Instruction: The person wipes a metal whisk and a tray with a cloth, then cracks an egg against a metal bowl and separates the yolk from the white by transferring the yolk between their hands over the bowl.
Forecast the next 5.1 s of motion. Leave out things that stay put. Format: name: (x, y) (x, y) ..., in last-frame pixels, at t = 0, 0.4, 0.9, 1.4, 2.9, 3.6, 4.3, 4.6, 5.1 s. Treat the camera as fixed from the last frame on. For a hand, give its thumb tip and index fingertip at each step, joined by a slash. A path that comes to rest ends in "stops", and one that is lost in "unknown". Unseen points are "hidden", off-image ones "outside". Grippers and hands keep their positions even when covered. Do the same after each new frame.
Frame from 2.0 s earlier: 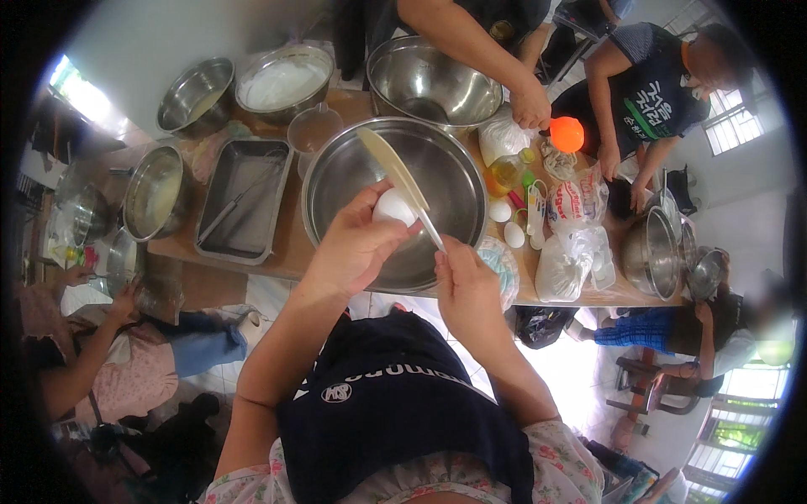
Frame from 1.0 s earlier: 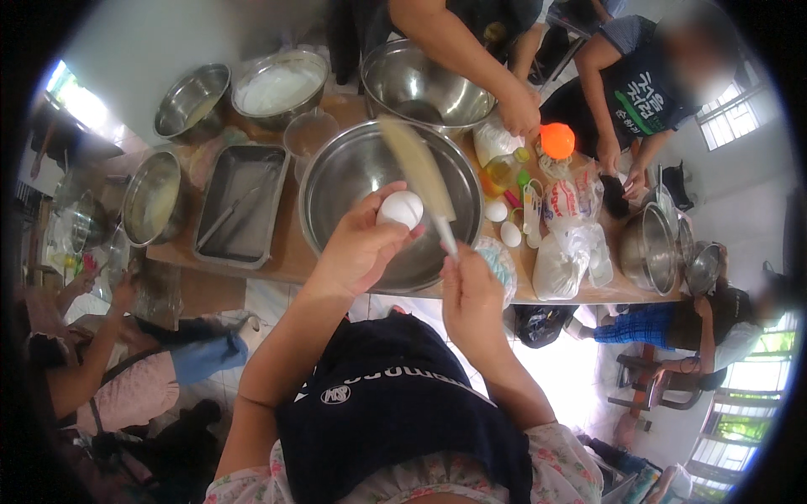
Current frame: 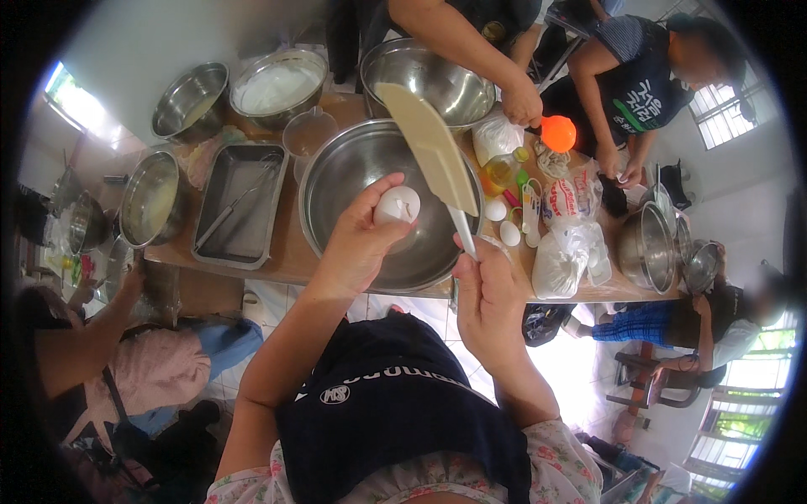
cream spatula with white handle: (439, 164) (409, 174) (413, 172) (550, 221) (487, 271) stops
left hand: (409, 227)/(402, 179) (407, 228)/(391, 171) (411, 222)/(389, 171) (398, 216)/(396, 178) (398, 215)/(403, 191) (404, 210)/(414, 188) stops
right hand: (462, 263)/(464, 241) (445, 251)/(446, 234) (449, 239)/(449, 225) (532, 276)/(530, 269) (408, 229)/(416, 194) (411, 220)/(416, 191) stops

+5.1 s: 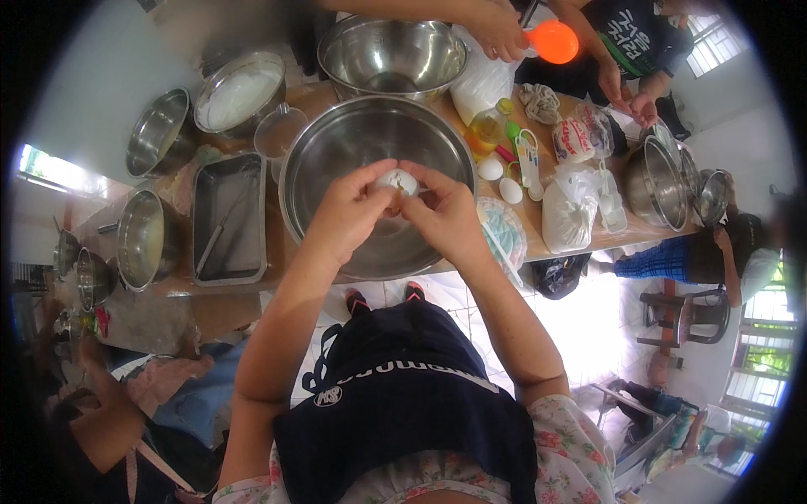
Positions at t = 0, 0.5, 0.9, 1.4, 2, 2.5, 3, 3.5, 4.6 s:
white egg / larger shell part: (395, 184) (391, 169) (377, 157) (386, 157) (379, 150) (372, 144) (377, 148) stops
left hand: (387, 188)/(394, 167) (387, 173)/(384, 152) (377, 158)/(378, 144) (374, 162)/(387, 154) (362, 156)/(388, 138) (364, 152)/(385, 137) (366, 157)/(385, 128) stops
right hand: (402, 198)/(403, 168) (398, 181)/(405, 154) (389, 170)/(397, 143) (390, 165)/(395, 135) (379, 163)/(381, 146) (386, 159)/(386, 134) stops

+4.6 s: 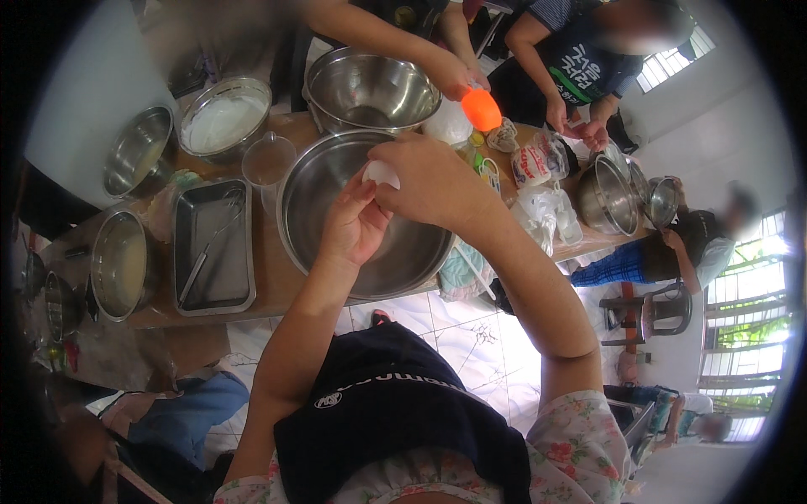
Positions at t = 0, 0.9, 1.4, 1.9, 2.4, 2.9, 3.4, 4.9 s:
white egg / larger shell part: (380, 178) (377, 183) (377, 182) (373, 179) (373, 176) (364, 171) (359, 170) (364, 177)
small white eggshell cap: hidden (383, 164) (388, 158) (383, 154) (391, 139) (476, 128) (433, 226) (416, 232)
left hand: (368, 186)/(380, 156) (363, 182)/(376, 162) (358, 180)/(375, 162) (348, 177)/(371, 164) (345, 175)/(371, 163) (335, 172)/(363, 157) (327, 170)/(361, 156) (336, 178)/(366, 167)
right hand: (390, 187)/(382, 162) (383, 178)/(380, 151) (389, 169)/(383, 146) (384, 165)/(379, 144) (395, 153)/(386, 131) (473, 150)/(475, 112) (430, 242)/(440, 209) (423, 242)/(426, 210)

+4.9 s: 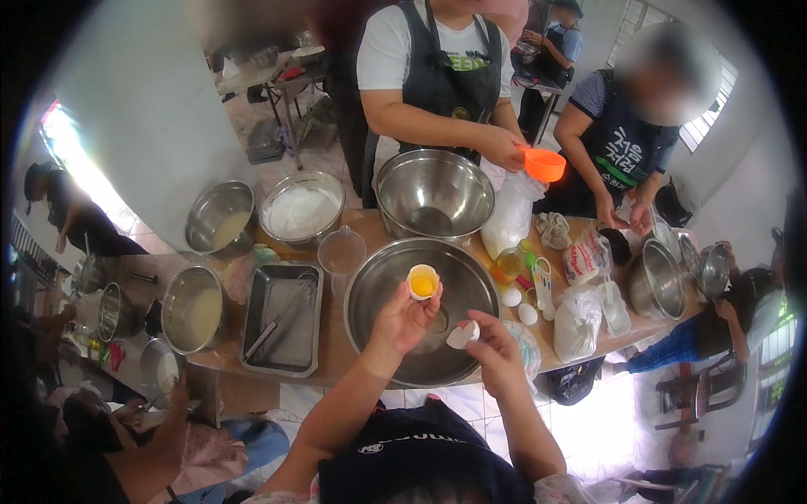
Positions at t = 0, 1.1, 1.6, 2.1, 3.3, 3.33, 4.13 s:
small white eggshell cap: (463, 334) (462, 330) (391, 380) (515, 337) (526, 334) (525, 335) (526, 324)
right hand: (468, 343)/(474, 315) (473, 344)/(464, 298) (411, 389)/(377, 347) (531, 340)/(519, 324) (536, 334)/(529, 325) (535, 334)/(528, 325) (522, 327)/(525, 322)

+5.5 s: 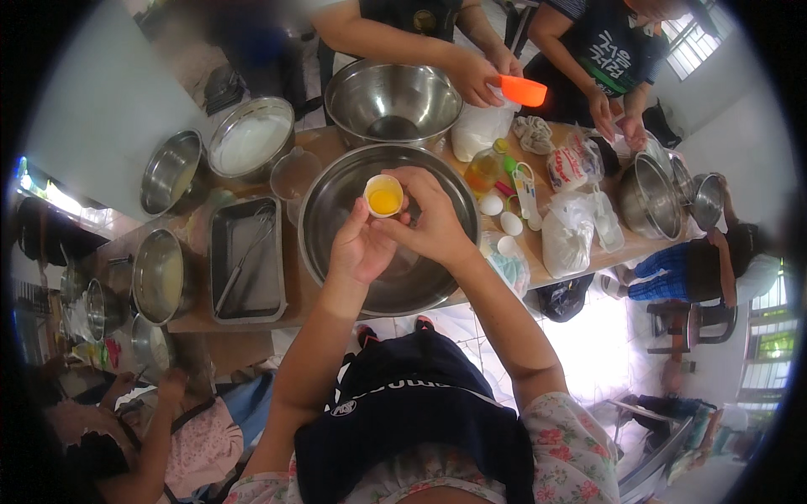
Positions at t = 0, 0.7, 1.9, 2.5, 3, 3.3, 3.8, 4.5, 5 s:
right hand: (384, 224)/(389, 176) (386, 222)/(393, 182) (396, 223)/(391, 184) (395, 225)/(387, 190) (395, 225)/(387, 193) (398, 225)/(385, 195) (391, 224)/(383, 198) (393, 221)/(378, 193) (395, 217)/(377, 191)

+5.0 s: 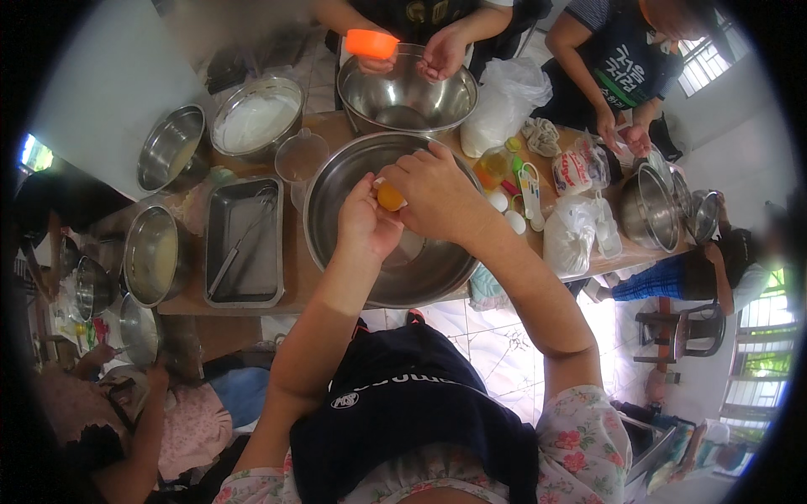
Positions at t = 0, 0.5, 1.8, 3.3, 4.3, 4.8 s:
white egg / larger shell part: (392, 194) (392, 193) (387, 197) hidden (446, 144) (458, 202)
yellow egg yolk: (390, 197) (389, 196) (385, 200) (384, 200) (378, 196) (372, 195)
left hand: (366, 177)/(385, 171) (367, 176)/(384, 171) (362, 178)/(379, 171) (365, 177)/(380, 163) (357, 176)/(378, 168) (348, 173)/(370, 167)
right hand: (405, 207)/(390, 179) (407, 206)/(390, 177) (397, 210)/(390, 186) (394, 188)/(388, 180) (459, 165)/(454, 132) (447, 224)/(462, 190)

